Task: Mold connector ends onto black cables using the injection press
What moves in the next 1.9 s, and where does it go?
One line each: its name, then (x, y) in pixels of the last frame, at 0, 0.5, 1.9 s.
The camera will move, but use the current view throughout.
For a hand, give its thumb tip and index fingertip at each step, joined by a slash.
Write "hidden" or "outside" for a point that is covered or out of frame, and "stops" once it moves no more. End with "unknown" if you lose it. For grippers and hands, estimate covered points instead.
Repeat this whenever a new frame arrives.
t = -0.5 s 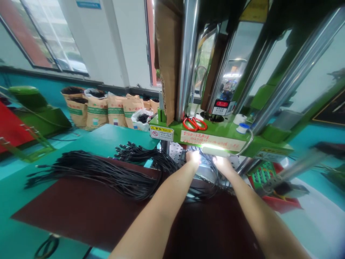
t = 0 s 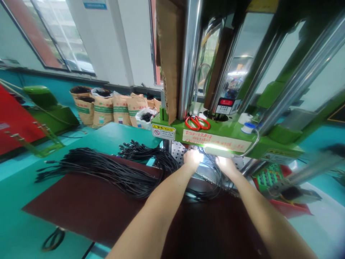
right hand: (218, 157)/(217, 155) (216, 155)/(212, 152) (209, 155)/(207, 154)

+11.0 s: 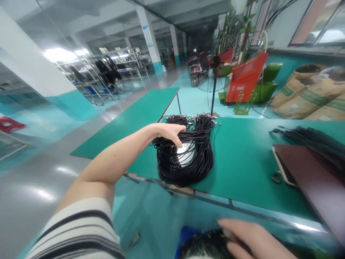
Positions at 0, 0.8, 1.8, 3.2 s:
large bundle of black cables with metal ends: (186, 137) (185, 137) (193, 152) (202, 153)
left hand: (180, 147)/(184, 137) (182, 146)/(184, 136) (186, 161)/(190, 148) (185, 175)/(192, 163)

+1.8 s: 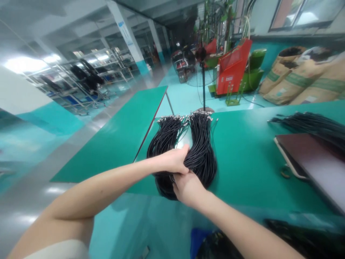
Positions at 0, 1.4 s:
large bundle of black cables with metal ends: (193, 160) (204, 161)
left hand: (187, 172)/(189, 155) (188, 189)/(194, 172)
right hand: (175, 183)/(173, 175) (199, 120)/(199, 119)

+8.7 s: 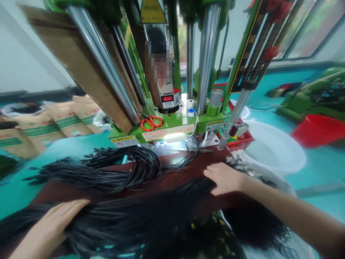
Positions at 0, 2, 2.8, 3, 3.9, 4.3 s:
large bundle of black cables with metal ends: (143, 216) (125, 208) (152, 196) (149, 190) (149, 195) (149, 199)
left hand: (68, 221)/(90, 202) (160, 203)/(160, 187) (173, 196)/(179, 195) (167, 190)/(171, 187) (185, 192)/(191, 178) (183, 197)/(196, 185)

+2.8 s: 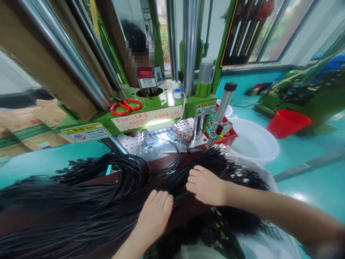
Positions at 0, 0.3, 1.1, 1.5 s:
left hand: (166, 201)/(171, 199) (159, 196)/(163, 193) (177, 194)/(183, 179) (176, 200)/(188, 185)
right hand: (193, 193)/(193, 189) (190, 183)/(192, 178) (211, 172)/(199, 161) (213, 176)/(206, 174)

